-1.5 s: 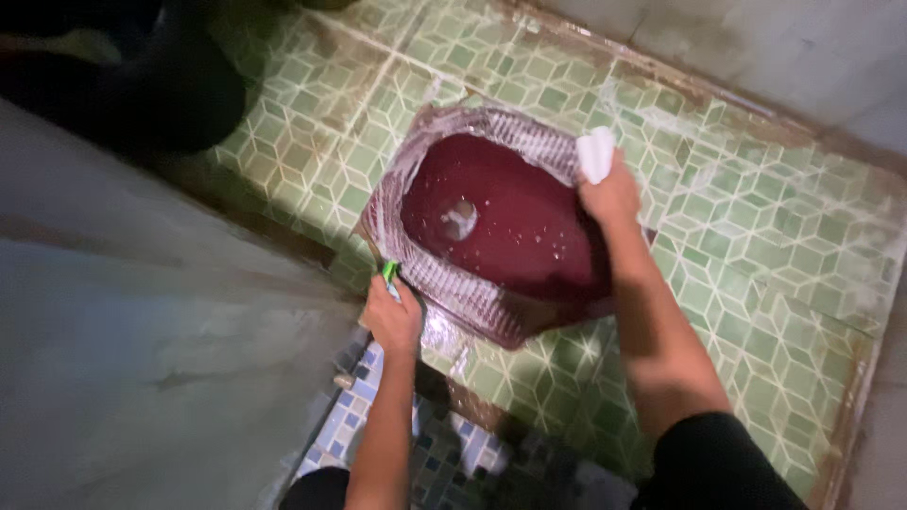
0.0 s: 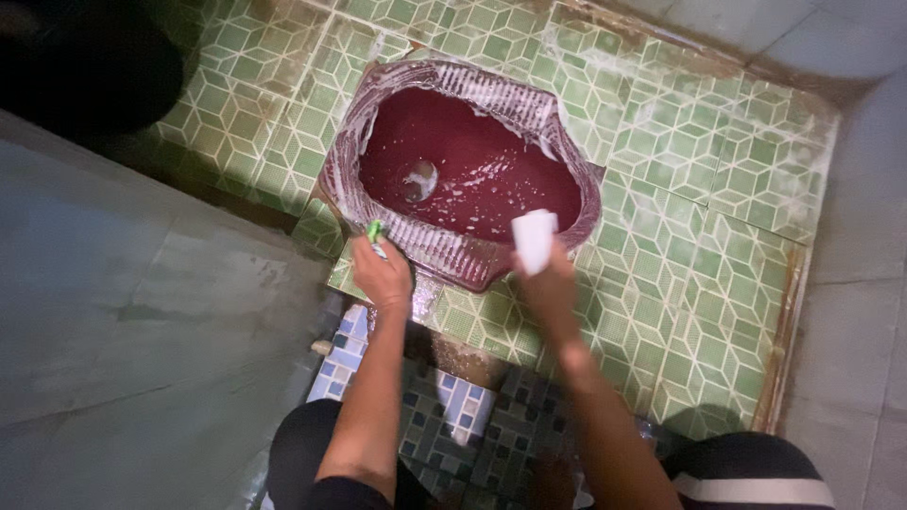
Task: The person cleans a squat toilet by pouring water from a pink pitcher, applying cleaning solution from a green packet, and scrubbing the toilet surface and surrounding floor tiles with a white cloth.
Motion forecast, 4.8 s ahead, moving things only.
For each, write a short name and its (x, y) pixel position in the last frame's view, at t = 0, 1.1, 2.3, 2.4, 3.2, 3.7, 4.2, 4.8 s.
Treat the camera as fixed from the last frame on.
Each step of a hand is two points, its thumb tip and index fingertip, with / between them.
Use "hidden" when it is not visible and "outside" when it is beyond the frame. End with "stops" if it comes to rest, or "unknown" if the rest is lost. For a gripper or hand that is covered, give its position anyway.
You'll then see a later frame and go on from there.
white scrub brush: (534, 239) (449, 229) (528, 207) (534, 196) (523, 188) (470, 145) (430, 119) (424, 111)
left hand: (383, 240)/(375, 241) (388, 234)/(378, 229) (367, 233)/(361, 234) (368, 231)/(362, 233) (375, 227)/(371, 232) (377, 226)/(373, 230) (379, 221)/(373, 222) (379, 218)/(374, 218)
right hand: (527, 251)/(554, 233) (449, 250)/(471, 217) (505, 224)/(538, 212) (516, 220)/(540, 200) (538, 206)/(516, 182) (492, 148)/(466, 146) (447, 116)/(424, 120) (435, 132)/(432, 100)

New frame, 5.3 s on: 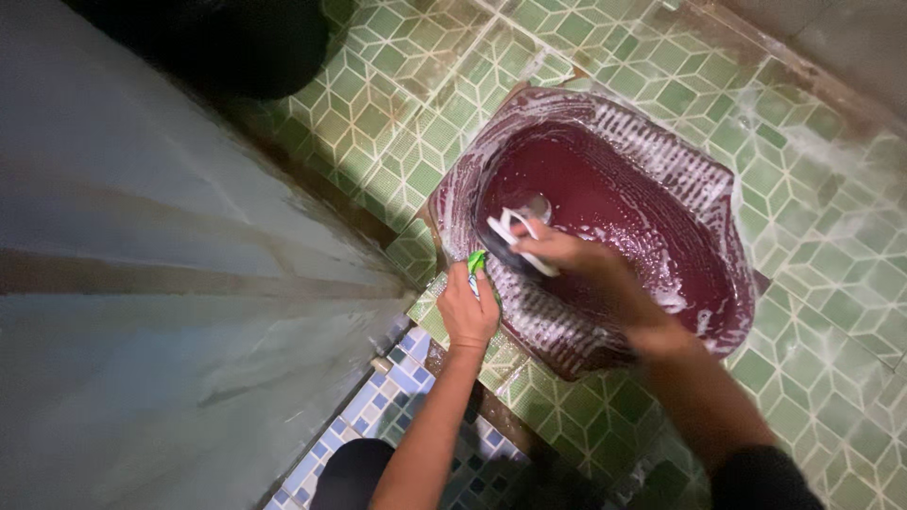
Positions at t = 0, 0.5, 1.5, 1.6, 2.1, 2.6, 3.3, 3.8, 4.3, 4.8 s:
white scrub brush: (519, 242) (510, 236) (532, 161) (547, 175) (590, 210) (506, 196) (572, 203) (529, 161) (559, 176) (554, 260)
right hand: (515, 244)/(515, 228) (511, 255)/(523, 218) (544, 164)/(533, 161) (564, 182)/(549, 173) (586, 245)/(591, 211) (489, 196)/(509, 179) (566, 213)/(566, 185) (492, 167)/(528, 163) (554, 205)/(565, 162) (551, 277)/(549, 261)

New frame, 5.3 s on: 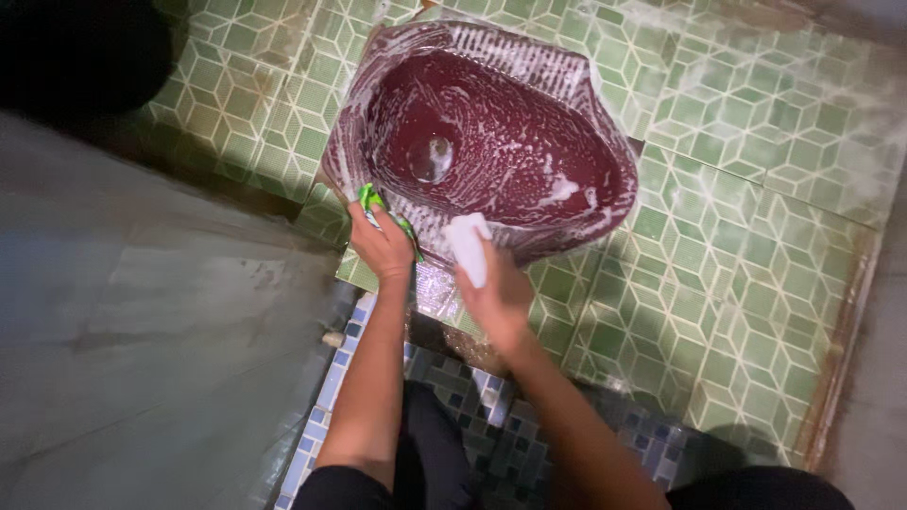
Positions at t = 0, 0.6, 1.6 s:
white scrub brush: (469, 246) (377, 227) (694, 330)
green cleaning solution packet: (374, 207) (349, 233) (433, 243)
left hand: (376, 203)/(367, 200) (342, 237)/(341, 228) (445, 239)/(430, 233)
right hand: (465, 264)/(484, 233) (389, 260)/(373, 222) (637, 326)/(676, 324)

